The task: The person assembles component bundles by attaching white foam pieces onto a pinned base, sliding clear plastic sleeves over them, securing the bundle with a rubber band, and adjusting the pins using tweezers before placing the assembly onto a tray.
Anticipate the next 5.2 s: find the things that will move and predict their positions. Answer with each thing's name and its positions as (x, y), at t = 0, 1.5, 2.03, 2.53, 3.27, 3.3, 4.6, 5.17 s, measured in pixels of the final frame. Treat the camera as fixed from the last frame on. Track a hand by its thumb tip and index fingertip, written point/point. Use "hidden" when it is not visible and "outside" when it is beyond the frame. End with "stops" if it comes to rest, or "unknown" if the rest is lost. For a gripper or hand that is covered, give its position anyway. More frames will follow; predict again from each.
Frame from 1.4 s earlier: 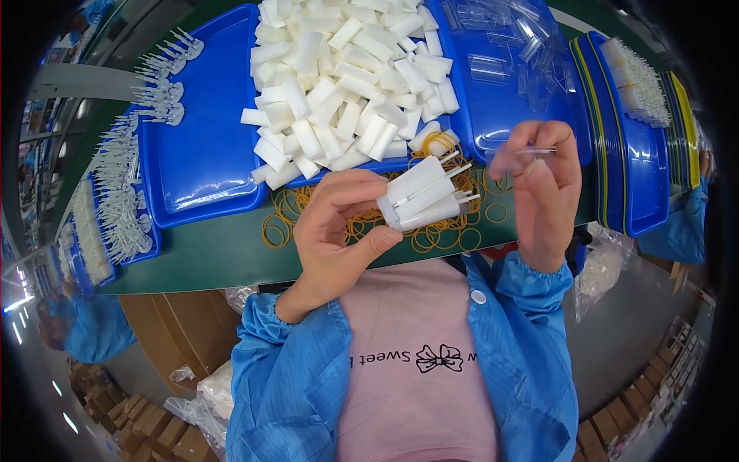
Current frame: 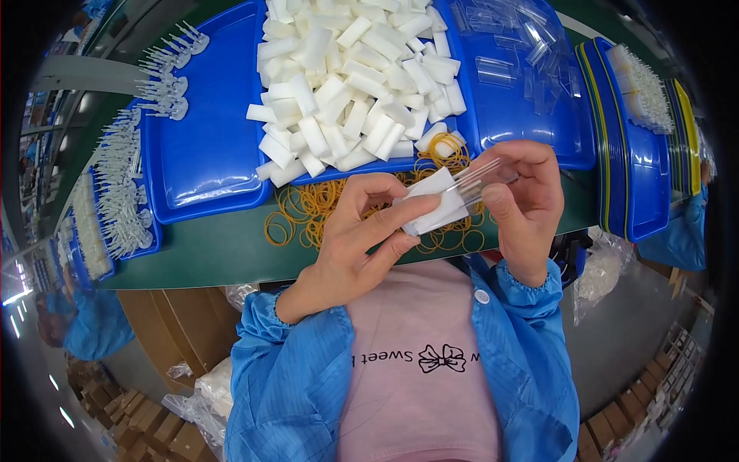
white pinned base with foam pieces: (432, 202) (430, 189) (425, 181) (437, 201) (444, 216) (445, 216) (439, 190) (426, 166)
clear plastic sleeve: (483, 180) (445, 203) (436, 195) hidden hidden hidden hidden hidden
clear plastic sleeve: hidden hidden hidden (540, 172) (510, 194) (511, 194) (502, 195) (478, 166)
left hand: (412, 240)/(430, 199) (409, 223)/(397, 176) (401, 213)/(390, 168) (419, 248)/(394, 177) (424, 257)/(422, 197) (425, 259)/(426, 201) (418, 229)/(402, 166) (409, 206)/(390, 155)
right hand: (483, 191)/(503, 145) (482, 189)/(488, 171) (499, 100)/(499, 77) (541, 192)/(561, 133) (520, 222)/(535, 144) (520, 225)/(535, 146) (530, 215)/(536, 168) (502, 164)/(506, 141)

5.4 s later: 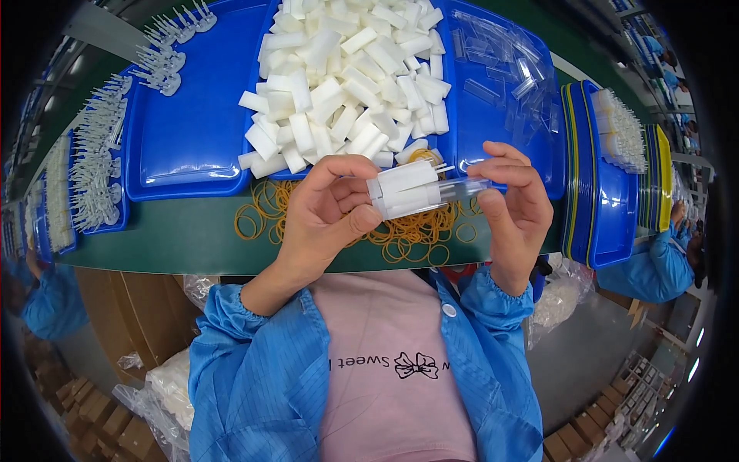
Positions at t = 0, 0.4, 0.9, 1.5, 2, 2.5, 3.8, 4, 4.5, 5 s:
white pinned base with foam pieces: (406, 189) (411, 194) (414, 198) (391, 203) (393, 195) (400, 207) (408, 227) (407, 227) (423, 242) (417, 226)
clear plastic sleeve: (455, 189) (464, 199) (419, 214) (403, 220) hidden hidden hidden hidden hidden hidden
clear plastic sleeve: hidden hidden hidden hidden (497, 173) (471, 193) (473, 236) (471, 235) (442, 209) (426, 205)
left hand: (382, 215)/(370, 162) (381, 214)/(379, 172) (389, 225)/(384, 176) (360, 230)/(364, 176) (380, 233)/(364, 163) (392, 253)/(378, 184) (396, 267)/(403, 227) (392, 270)/(409, 238) (418, 290)/(426, 187) (419, 245)/(438, 216)
right hand: (478, 189)/(485, 172) (484, 205)/(493, 187) (442, 222)/(452, 204) (483, 107)/(481, 88) (494, 177)/(516, 134) (463, 216)/(488, 153) (451, 267)/(507, 208) (451, 262)/(509, 205) (441, 216)/(446, 170) (400, 274)/(428, 154)

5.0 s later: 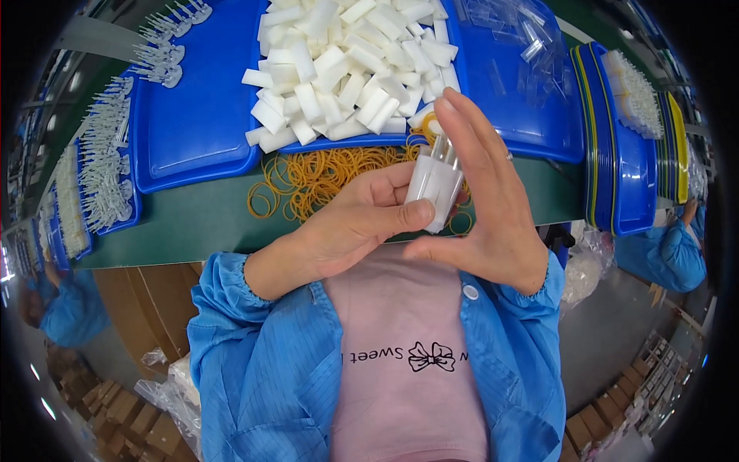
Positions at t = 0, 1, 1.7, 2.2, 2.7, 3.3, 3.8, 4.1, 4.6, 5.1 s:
white pinned base with foam pieces: (434, 188) (313, 171) (317, 176) (355, 178) (367, 162) (388, 203) (331, 191) (372, 232) (393, 206) (347, 179)
yellow rubber band: hidden hidden hidden (451, 112) (407, 149) (409, 203) (410, 254) (411, 244) (378, 225) (354, 181)
metal tweezers: hidden hidden (558, 172) (558, 172) (558, 172) (558, 172) (558, 172) (558, 172) (558, 172) (542, 176)
left hand: (437, 207)/(456, 179) (303, 158)/(367, 106) (364, 195)/(354, 142) (409, 202)/(392, 157) (417, 179)/(402, 109) (410, 226)/(414, 129) (342, 218)/(368, 157) (389, 226)/(414, 183) (415, 222)/(426, 160) (330, 175)/(370, 131)
right hand: (420, 242)/(439, 107) (467, 139)/(482, 95) (462, 112)/(465, 110) (470, 106)/(474, 101) (430, 156)/(435, 153) (385, 235)/(342, 192) (433, 295)/(432, 274) (468, 242)/(450, 167) (444, 225)/(451, 181) (546, 184)/(551, 179)

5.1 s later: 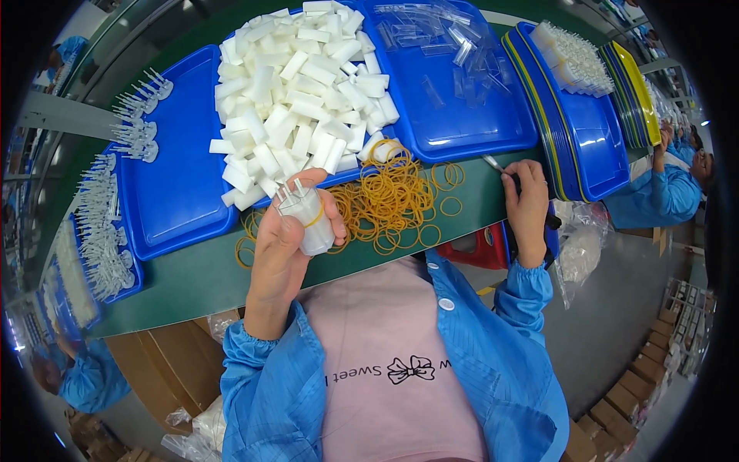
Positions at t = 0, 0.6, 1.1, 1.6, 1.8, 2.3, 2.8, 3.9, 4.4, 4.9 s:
white pinned base with foam pieces: (306, 219) (316, 233) (340, 233) (356, 233) (356, 235) (354, 240) (358, 241) (351, 235) stops
yellow rubber band: (313, 219) (301, 247) (334, 244) (352, 242) (353, 243) (351, 246) (353, 248) (346, 242) (344, 243) (341, 239)
metal tweezers: (501, 170) (551, 182) (525, 177) (414, 180) (409, 177) (417, 188) (407, 176) (404, 169) (424, 170) (413, 162)
left hand: (287, 219)/(322, 173) (326, 249)/(334, 193) (377, 254)/(352, 187) (390, 256)/(369, 200) (391, 256)/(370, 204) (388, 256)/(368, 207) (391, 263)/(375, 216) (385, 251)/(367, 205) (382, 252)/(372, 211) (379, 247)/(368, 203)
right hand: (508, 176)/(512, 170) (552, 179)/(544, 180) (504, 174)/(494, 176) (388, 200)/(383, 200) (385, 197)/(380, 198) (364, 216)/(377, 213) (373, 211)/(379, 210) (377, 196)/(383, 205) (385, 193)/(388, 193) (368, 203)/(372, 202)

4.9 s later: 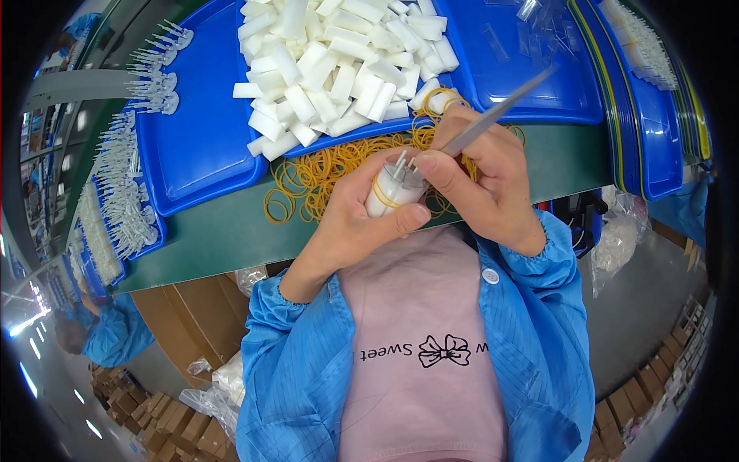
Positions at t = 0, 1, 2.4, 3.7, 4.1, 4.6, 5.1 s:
white pinned base with foam pieces: (394, 191) (398, 210) (399, 214) (399, 187) (389, 196) (399, 189) (407, 191)
yellow rubber band: (386, 199) (398, 220) (397, 219) (402, 176) (392, 187) (400, 188) (408, 192)
metal tweezers: (486, 120) (529, 121) (494, 127) (575, 149) (573, 151) (589, 163) (597, 158)
left hand: (430, 213)/(419, 159) (372, 186)/(430, 167) (362, 160)/(430, 176) (363, 149)/(432, 140) (359, 161)/(429, 153) (402, 202)/(422, 140) (435, 219)/(413, 139)
right hand: (425, 161)/(428, 161) (489, 136)/(481, 144) (455, 152)/(452, 158) (591, 153)/(592, 130) (580, 152)/(580, 144) (587, 169)/(585, 156) (575, 152)/(574, 149)

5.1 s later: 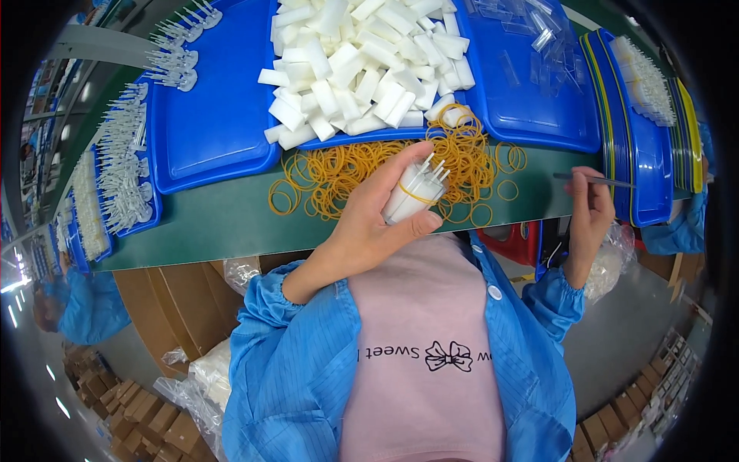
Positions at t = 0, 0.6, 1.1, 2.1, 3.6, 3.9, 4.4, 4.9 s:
yellow rubber band: (416, 195) (419, 204) (415, 206) (409, 180) (428, 182) (426, 186) stops
metal tweezers: (592, 180) (502, 153) (500, 152) (574, 176) (581, 166) stops
left hand: (440, 223)/(425, 146) (446, 234)/(430, 153) (437, 228)/(428, 156) (386, 153)/(433, 152) (406, 176)/(434, 156) (424, 195)/(435, 153) (417, 182)/(432, 150) (410, 178)/(428, 146)
right hand: (572, 175)/(570, 173) (492, 158)/(476, 155) (475, 171)/(464, 168) (584, 180)/(587, 164) (422, 230)/(437, 154) (425, 227)/(430, 153) (425, 226)/(433, 156) (421, 232)/(432, 158)

